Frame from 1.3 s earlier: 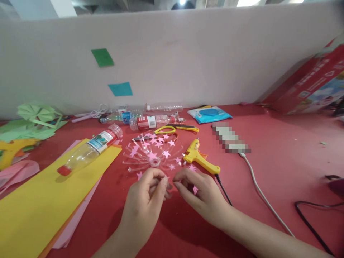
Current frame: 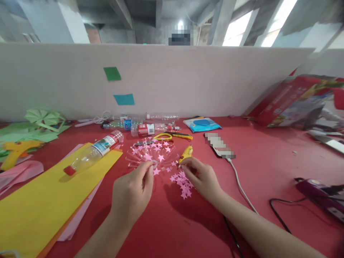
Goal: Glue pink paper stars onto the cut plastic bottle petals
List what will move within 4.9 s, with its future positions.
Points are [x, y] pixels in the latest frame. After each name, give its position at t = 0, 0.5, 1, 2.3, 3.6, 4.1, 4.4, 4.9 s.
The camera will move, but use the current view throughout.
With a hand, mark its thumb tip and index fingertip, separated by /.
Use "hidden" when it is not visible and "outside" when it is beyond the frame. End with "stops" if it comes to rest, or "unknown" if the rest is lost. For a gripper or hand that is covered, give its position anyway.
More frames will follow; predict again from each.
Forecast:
yellow hot glue gun: [188, 154] [188, 154] [188, 154] [188, 154] [188, 154] [204, 171] [199, 187] [198, 187]
small pink paper star: hidden hidden hidden [171, 184] [172, 182] [155, 169] stops
left hand: [150, 169]/[152, 163] [171, 187]/[169, 196] [172, 180]/[171, 190] [176, 182]/[175, 188] [175, 184]/[171, 192] [156, 172]/[157, 177] [155, 172]/[156, 180] [155, 171]/[156, 181]
right hand: [184, 166]/[182, 168] [172, 179]/[175, 181] [174, 172]/[176, 176] [176, 183]/[174, 185] [192, 158]/[193, 159] [192, 181]/[188, 179] [187, 198]/[188, 190] [185, 198]/[186, 187]

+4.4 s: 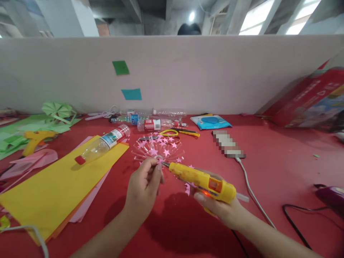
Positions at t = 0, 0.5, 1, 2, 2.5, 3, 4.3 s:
yellow hot glue gun: [206, 184] [204, 184] [204, 185] [203, 186] [202, 186] [197, 155] [199, 152]
small pink paper star: [160, 163] [160, 163] [160, 162] [160, 163] [161, 164] [179, 179] [178, 173]
left hand: [160, 167]/[161, 174] [161, 166]/[161, 175] [160, 165]/[160, 175] [161, 166]/[160, 175] [158, 168]/[159, 174] [182, 182]/[179, 190] [166, 168]/[168, 163]
right hand: [193, 194]/[193, 187] [190, 194]/[191, 183] [188, 192]/[198, 198] [187, 193]/[197, 201] [187, 194]/[199, 203] [204, 163]/[204, 162] [185, 172]/[180, 177]

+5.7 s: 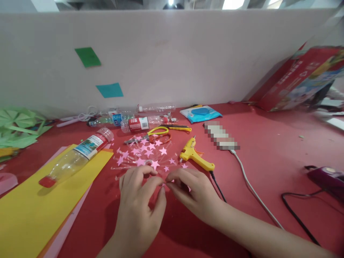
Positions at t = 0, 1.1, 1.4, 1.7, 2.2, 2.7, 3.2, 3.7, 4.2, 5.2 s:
yellow hot glue gun: [192, 153] [192, 153] [192, 153] [192, 153] [192, 153] [192, 153] [192, 153] [192, 153] [192, 153] [217, 161]
small pink paper star: [164, 184] [159, 179] hidden hidden hidden hidden hidden hidden hidden hidden
small pink paper star: hidden hidden hidden hidden hidden hidden hidden [170, 187] [174, 196] [154, 182]
left hand: [157, 185]/[163, 184] [151, 175]/[154, 179] [150, 173]/[152, 176] [148, 172]/[151, 179] [139, 168]/[140, 178] [140, 192]/[146, 204] [174, 196]/[170, 212] [172, 187]/[173, 202] [179, 199]/[177, 212] [155, 187]/[155, 199]
right hand: [170, 183]/[168, 186] [174, 184]/[164, 182] [176, 181]/[167, 181] [177, 180]/[168, 180] [186, 169]/[179, 168] [171, 183]/[175, 181] [171, 180]/[175, 186] [177, 188]/[173, 192] [179, 192]/[185, 203] [204, 176]/[192, 175]

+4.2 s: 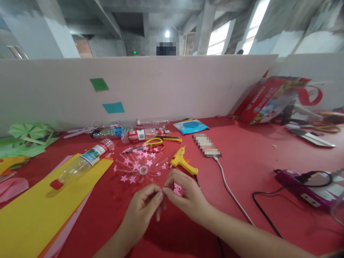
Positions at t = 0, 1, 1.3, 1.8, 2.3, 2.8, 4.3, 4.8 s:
yellow hot glue gun: [181, 160] [192, 162] [184, 182] [181, 183] [181, 183] [181, 183] [180, 159] [180, 159]
small pink paper star: [162, 190] [146, 178] [141, 175] [139, 175] [139, 175] [140, 175] [159, 189] [159, 187]
left hand: [165, 192]/[164, 204] [146, 180]/[147, 191] [141, 178]/[143, 188] [140, 177]/[141, 188] [141, 177]/[141, 187] [141, 177]/[141, 189] [156, 192]/[156, 202] [147, 186]/[146, 190]
right hand: [165, 186]/[169, 194] [182, 172]/[175, 173] [174, 193]/[175, 193] [172, 195]/[172, 189] [172, 194]/[171, 192] [171, 195]/[169, 188] [167, 187]/[162, 190] [167, 187]/[164, 192]

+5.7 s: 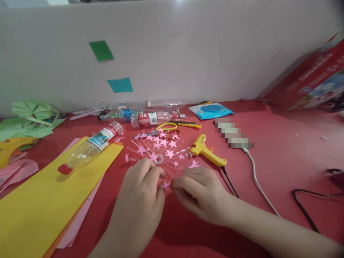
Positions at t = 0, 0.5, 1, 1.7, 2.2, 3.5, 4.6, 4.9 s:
small pink paper star: [166, 186] [167, 185] [165, 185] [164, 191] [163, 195] [161, 192] [160, 190] [158, 186]
left hand: [154, 182]/[163, 181] [153, 177]/[157, 176] [156, 178]/[159, 172] [142, 182]/[148, 173] [144, 181]/[147, 183] [151, 192]/[159, 192] [153, 188]/[157, 190] [151, 183]/[155, 187]
right hand: [176, 185]/[174, 193] [178, 185]/[174, 192] [176, 185]/[172, 191] [175, 190]/[171, 197] [176, 194]/[172, 201] [170, 191]/[165, 196] [169, 190]/[162, 189] [170, 189]/[161, 187]

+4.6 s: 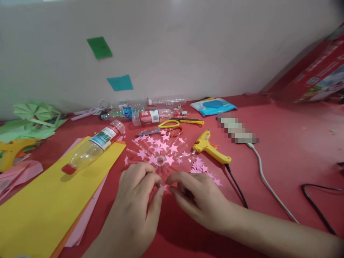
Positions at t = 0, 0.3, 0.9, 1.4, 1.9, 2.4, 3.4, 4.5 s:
clear cut-bottle flower with pink stars: [158, 156] [157, 156] [158, 156] [158, 157] [157, 159] [158, 157] [165, 144] [168, 149]
left hand: [158, 186]/[162, 188] [155, 181]/[160, 185] [154, 179]/[156, 181] [142, 172]/[147, 169] [127, 161]/[131, 162] [166, 205]/[171, 216] [150, 152]/[146, 142] [151, 153]/[150, 144]
right hand: [174, 187]/[167, 187] [175, 187]/[166, 185] [175, 184]/[164, 176] [176, 184]/[164, 171] [193, 178]/[177, 169] [193, 162]/[191, 158] [186, 142]/[184, 134] [202, 146]/[195, 149]

